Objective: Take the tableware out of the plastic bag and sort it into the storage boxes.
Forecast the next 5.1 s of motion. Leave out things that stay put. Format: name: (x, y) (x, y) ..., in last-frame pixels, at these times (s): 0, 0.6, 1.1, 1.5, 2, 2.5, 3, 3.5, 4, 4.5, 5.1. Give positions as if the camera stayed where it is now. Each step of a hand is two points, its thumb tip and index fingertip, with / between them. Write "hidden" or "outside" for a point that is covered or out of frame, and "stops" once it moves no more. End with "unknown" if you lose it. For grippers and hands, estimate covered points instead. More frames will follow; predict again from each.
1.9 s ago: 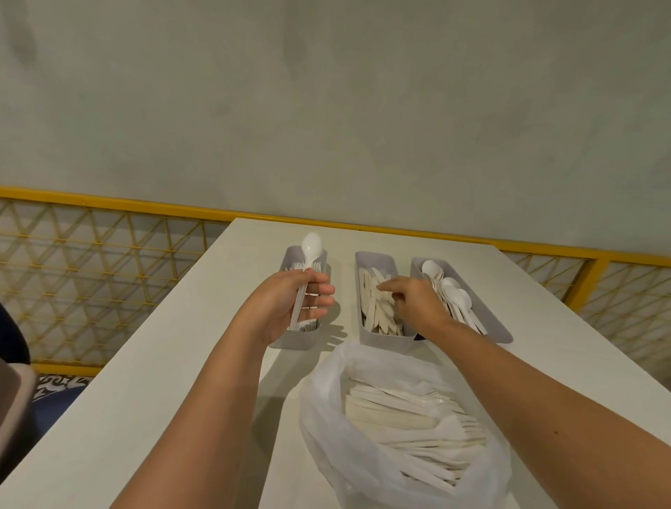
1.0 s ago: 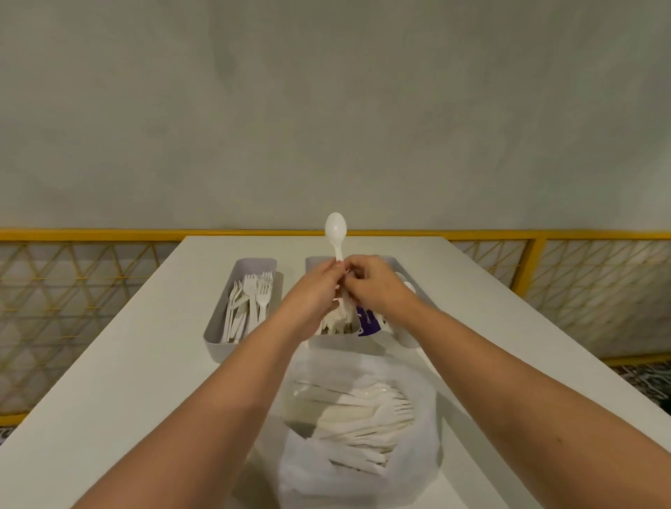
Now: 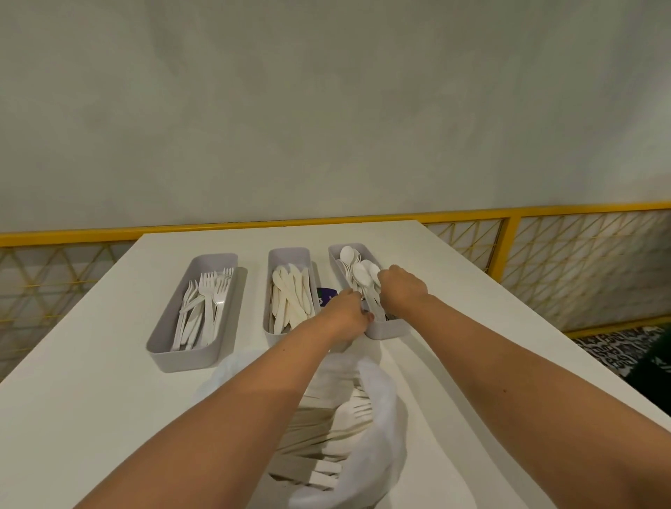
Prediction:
translucent white plastic bag: (317, 436) (317, 436) (317, 436) (300, 450) (299, 448) (298, 420) (312, 427) stops
small bunch of white plastic cutlery: hidden hidden hidden (309, 414) (305, 395) (287, 361) (273, 299) (257, 296) (232, 292) (248, 295) (243, 293)
left hand: (371, 310)/(363, 300) (315, 399)/(318, 402) (308, 423)/(303, 392) (296, 435)/(303, 412) (296, 415)/(301, 401) (286, 377)/(305, 368) (286, 294)/(300, 287) (265, 282)/(276, 280) (242, 277)/(250, 274) (259, 284)/(272, 275) (258, 290)/(271, 280)
right hand: (389, 295)/(384, 277) (322, 372)/(314, 365) (347, 436)/(302, 363) (348, 441)/(300, 370) (355, 421)/(326, 358) (358, 410)/(339, 366) (323, 403)/(315, 379) (276, 314)/(283, 313) (267, 350)/(263, 336) (256, 305)/(264, 287) (263, 298)/(267, 306)

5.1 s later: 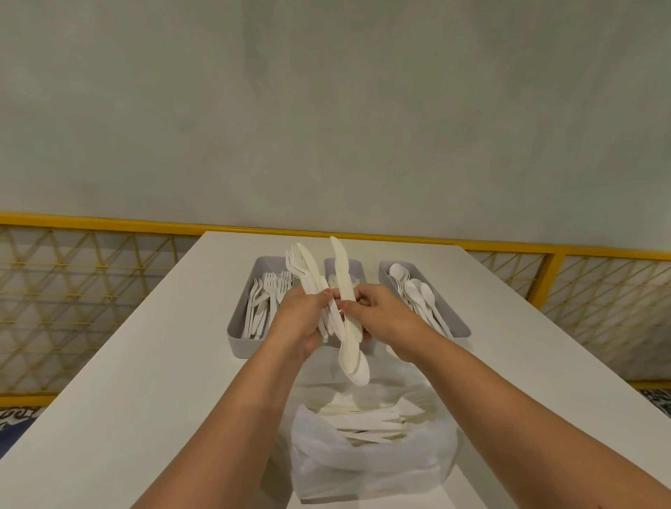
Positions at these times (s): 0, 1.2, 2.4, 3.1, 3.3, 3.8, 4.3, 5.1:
small bunch of white plastic cutlery: (318, 294) (312, 293) (273, 293) (285, 290) (282, 291) (277, 297) (287, 299) (301, 295)
cream plastic knife: (346, 288) (376, 287) (372, 294) hidden hidden hidden hidden hidden
white plastic spoon: hidden hidden (275, 339) (292, 337) (295, 332) (304, 325) (408, 265) (406, 291)
cream plastic knife: hidden hidden hidden hidden hidden hidden (292, 295) (308, 296)
left hand: (332, 292)/(342, 285) (331, 316)/(330, 298) (286, 274)/(295, 283) (300, 281)/(302, 280) (295, 280)/(298, 278) (287, 283)/(289, 279) (299, 290)/(302, 288) (313, 285)/(323, 284)
right hand: (339, 300)/(338, 308) (378, 279)/(373, 294) (373, 294)/(369, 301) (326, 288)/(318, 281) (310, 327)/(297, 313) (316, 352)/(307, 347) (426, 239)/(418, 237) (401, 279)/(399, 264)

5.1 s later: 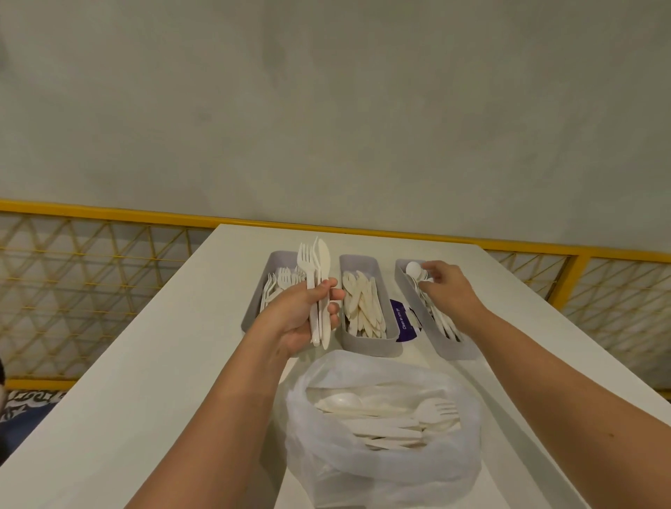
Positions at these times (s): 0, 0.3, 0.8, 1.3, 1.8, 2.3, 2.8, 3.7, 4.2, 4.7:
small bunch of white plastic cutlery: (318, 293) (320, 293) (324, 295) (313, 293) (311, 283) (302, 279) (322, 256) (285, 298) stops
cream plastic knife: (325, 294) (328, 294) (344, 290) (369, 300) hidden hidden hidden hidden hidden hidden
left hand: (331, 282)/(341, 282) (331, 282)/(347, 283) (340, 286)/(360, 292) (324, 286)/(342, 288) (315, 274)/(339, 287) (297, 264)/(322, 270) (266, 266)/(277, 273) (249, 310)/(255, 295) (275, 286)/(265, 273) (402, 435)/(397, 408)
right hand: (421, 279)/(419, 264) (355, 276)/(346, 278) (344, 273)/(338, 279) (369, 279)/(373, 275) (318, 265)/(312, 271) (299, 264)/(292, 269) (310, 253)/(303, 260) (294, 286)/(290, 277) (358, 351)/(345, 353) (395, 413)/(387, 410)

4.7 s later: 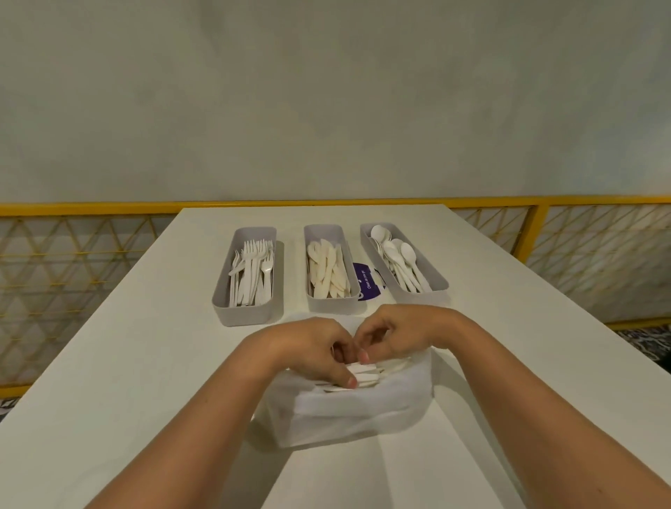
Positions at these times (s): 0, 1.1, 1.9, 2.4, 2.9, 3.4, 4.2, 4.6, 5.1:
bunch of white and cream plastic cutlery: hidden (364, 349) (349, 318) (337, 269) (334, 226) (361, 235) (400, 221) (404, 219) (412, 221)
pair of white plastic spoons: hidden hidden hidden (314, 333) (330, 280) (366, 281) (383, 257) (373, 258) (365, 257)
left hand: (361, 379)/(359, 357) (360, 353)/(356, 353) (353, 334)/(368, 326) (353, 266)/(363, 269) (350, 201)/(360, 199) (362, 200)/(385, 222) (394, 279)/(401, 275) (372, 259)/(382, 271) (358, 272)/(362, 266)
right hand: (355, 361)/(349, 360) (382, 363)/(367, 325) (387, 353)/(375, 320) (371, 289)/(364, 272) (333, 229)/(317, 230) (348, 233)/(332, 225) (385, 221)/(375, 219) (381, 228)/(380, 216) (385, 231)/(387, 219)

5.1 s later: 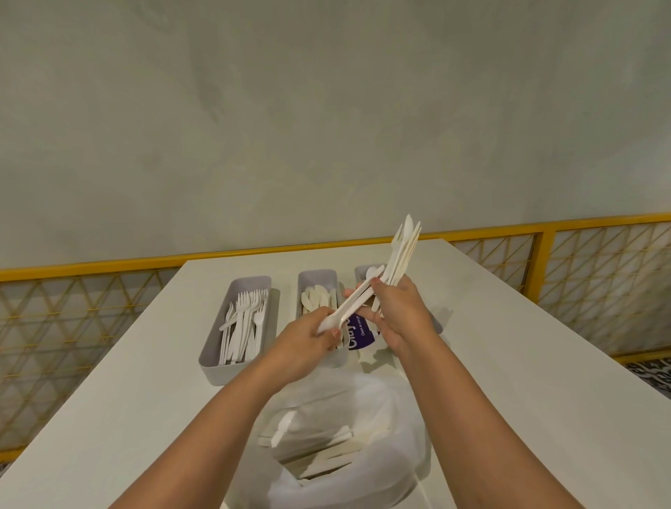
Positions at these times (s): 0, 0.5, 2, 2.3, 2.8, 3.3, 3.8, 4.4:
bunch of white and cream plastic cutlery: (394, 267) (387, 275) (375, 266) (433, 248) (428, 252) (422, 248) (387, 263) (376, 262)
pair of white plastic spoons: (347, 307) (336, 310) (354, 281) (375, 298) (390, 300) hidden hidden hidden
white plastic fork: hidden hidden hidden hidden hidden (410, 245) (359, 263) (235, 313)
white plastic spoon: hidden hidden hidden hidden hidden (415, 239) (370, 252) (356, 252)
left hand: (339, 323)/(346, 316) (317, 328)/(322, 316) (363, 275)/(374, 285) (382, 289)/(381, 297) (387, 292)/(375, 283) (389, 243)/(407, 254) (357, 256)/(369, 262) (247, 306)/(243, 309)
right hand: (366, 279)/(370, 265) (361, 287)/(363, 274) (366, 276)/(365, 276) (424, 258)/(419, 261) (419, 265)/(412, 266) (413, 259)/(400, 256) (370, 271)/(358, 272) (355, 271)/(347, 273)

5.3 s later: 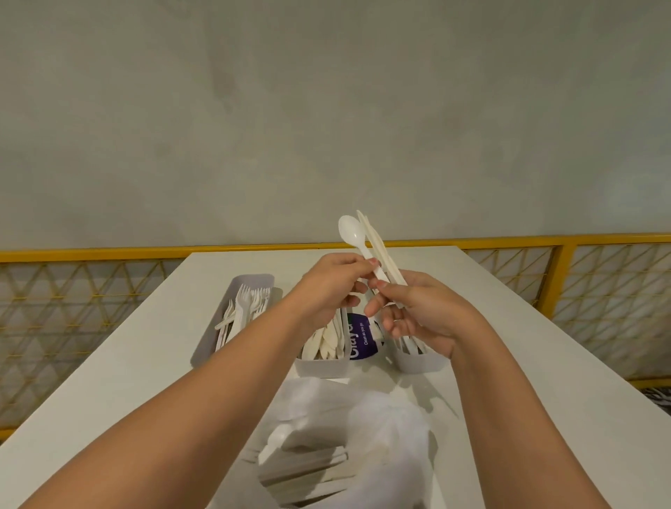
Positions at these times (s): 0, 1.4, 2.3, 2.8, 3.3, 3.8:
bunch of white and cream plastic cutlery: (391, 273) (429, 272) (422, 277) (449, 273) (433, 271) (425, 284)
white plastic spoon: (370, 259) (409, 317) hidden hidden hidden hidden
cream plastic knife: hidden hidden (403, 268) (373, 232) (424, 269) hidden
left hand: (378, 259)/(385, 271) (406, 240)/(406, 250) (375, 243)/(376, 244) (333, 229)/(330, 225) (419, 296)/(418, 295) (374, 306)/(373, 288)
right hand: (370, 280)/(359, 283) (427, 272)/(413, 282) (419, 279)/(408, 285) (441, 271)/(429, 276) (422, 268)/(410, 264) (413, 282)/(402, 286)

